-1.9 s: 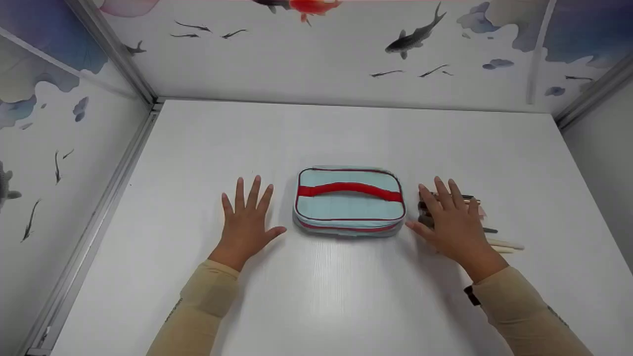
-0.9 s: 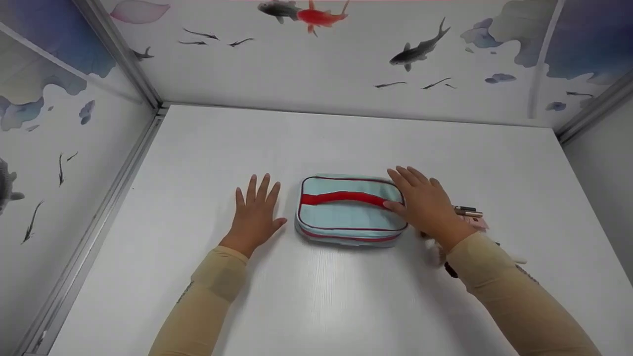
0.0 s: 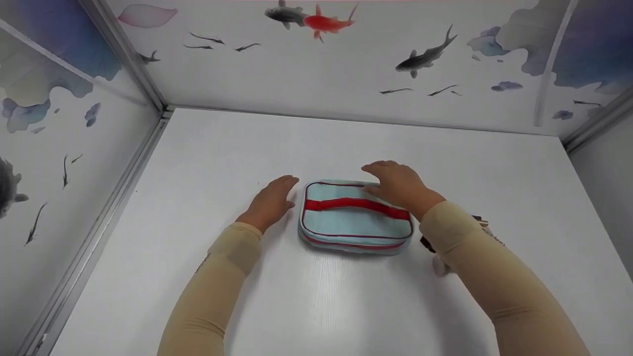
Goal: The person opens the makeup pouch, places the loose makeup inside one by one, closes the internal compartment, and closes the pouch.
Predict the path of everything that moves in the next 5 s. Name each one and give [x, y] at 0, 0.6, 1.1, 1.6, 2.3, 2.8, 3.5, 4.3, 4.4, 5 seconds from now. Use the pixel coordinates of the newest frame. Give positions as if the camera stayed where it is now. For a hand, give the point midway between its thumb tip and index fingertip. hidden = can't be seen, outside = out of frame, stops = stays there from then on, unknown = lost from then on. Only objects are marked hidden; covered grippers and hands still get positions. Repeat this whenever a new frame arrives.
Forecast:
left hand: [301, 193] [304, 187] [308, 185] [313, 184] [315, 188] [310, 188] [307, 191] [303, 200] [303, 201] [300, 210]
right hand: [369, 182] [359, 183] [357, 184] [357, 183] [354, 189] [356, 189] [358, 190] [362, 194] [363, 194] [369, 194]

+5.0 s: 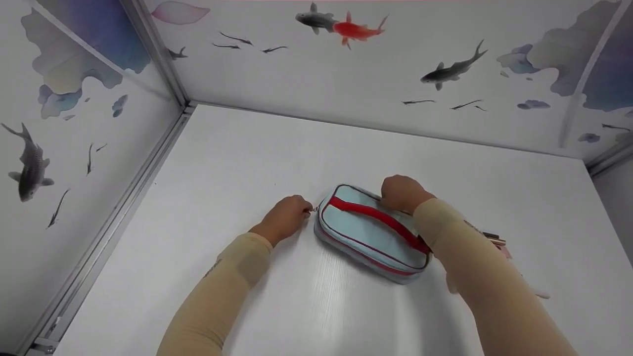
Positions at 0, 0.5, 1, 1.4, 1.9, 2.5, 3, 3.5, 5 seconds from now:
light blue makeup pouch with red handle and lining: [373, 231] [375, 234] [376, 234] [375, 233] [374, 233] [372, 235] [366, 236] [362, 229] [360, 215]
left hand: [315, 214] [319, 231] [325, 239] [332, 235] [350, 254] [332, 240] [326, 234] [322, 215] [329, 219]
right hand: [386, 203] [392, 206] [395, 207] [401, 210] [405, 213] [404, 223] [401, 226] [396, 224] [398, 209]

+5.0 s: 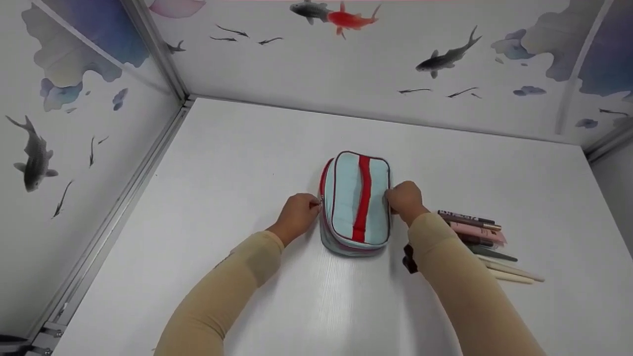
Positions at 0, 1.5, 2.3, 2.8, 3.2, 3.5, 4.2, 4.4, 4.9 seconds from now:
light blue makeup pouch with red handle and lining: [356, 203] [363, 205] [372, 202] [372, 198] [373, 196] [369, 192] stops
left hand: [326, 207] [326, 239] [324, 227] [338, 241] [346, 244] [353, 245] [360, 238] [358, 240] [342, 247]
right hand: [394, 197] [397, 208] [399, 215] [402, 212] [400, 211] [395, 208] [388, 212] stops

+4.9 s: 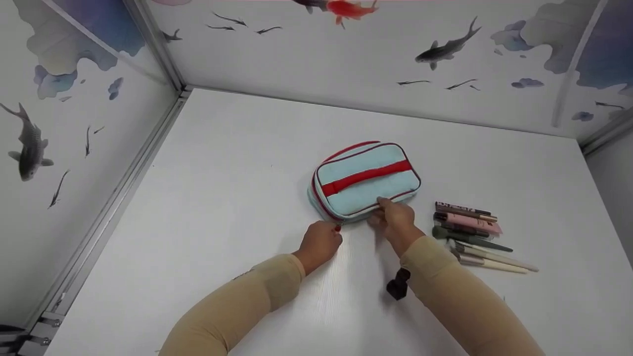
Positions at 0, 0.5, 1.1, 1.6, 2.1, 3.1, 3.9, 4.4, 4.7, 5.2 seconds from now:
light blue makeup pouch with red handle and lining: [366, 181] [366, 189] [365, 193] [365, 193] [365, 199] [368, 207] stops
left hand: [341, 238] [306, 206] [326, 177] [333, 177] [336, 203] [355, 244] [346, 237] [311, 178] [318, 170] [327, 170]
right hand: [384, 201] [390, 204] [393, 207] [393, 207] [401, 202] [397, 188] [406, 185] [429, 219] [429, 234] [418, 241]

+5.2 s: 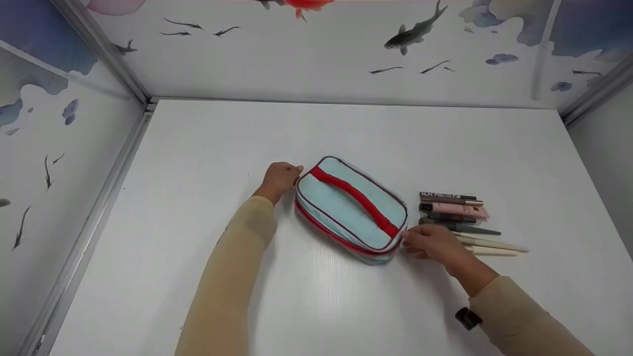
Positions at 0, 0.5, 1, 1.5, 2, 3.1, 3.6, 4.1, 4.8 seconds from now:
left hand: [306, 172] [310, 175] [302, 184] [296, 195] [297, 202] [287, 203] [281, 207] [285, 207] [291, 208]
right hand: [404, 236] [401, 234] [401, 223] [400, 210] [402, 205] [413, 207] [414, 214] [410, 211] [402, 212]

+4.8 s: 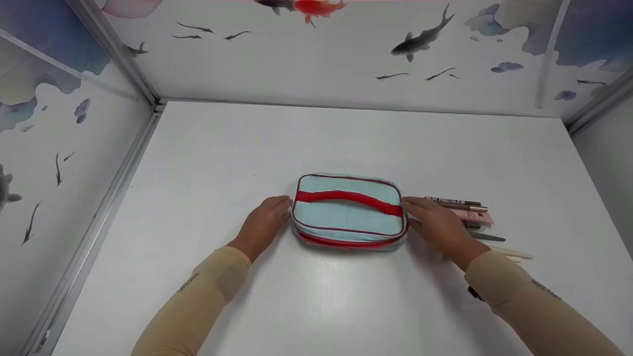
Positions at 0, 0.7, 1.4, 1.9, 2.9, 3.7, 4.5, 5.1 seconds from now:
light blue makeup pouch with red handle and lining: [349, 211] [350, 210] [351, 210] [351, 206] [352, 194] [353, 195] [353, 196] [354, 201]
left hand: [297, 210] [297, 203] [299, 182] [302, 170] [305, 154] [307, 152] [309, 166] [308, 170]
right hand: [406, 216] [409, 211] [412, 189] [410, 178] [408, 164] [408, 165] [405, 167] [403, 173]

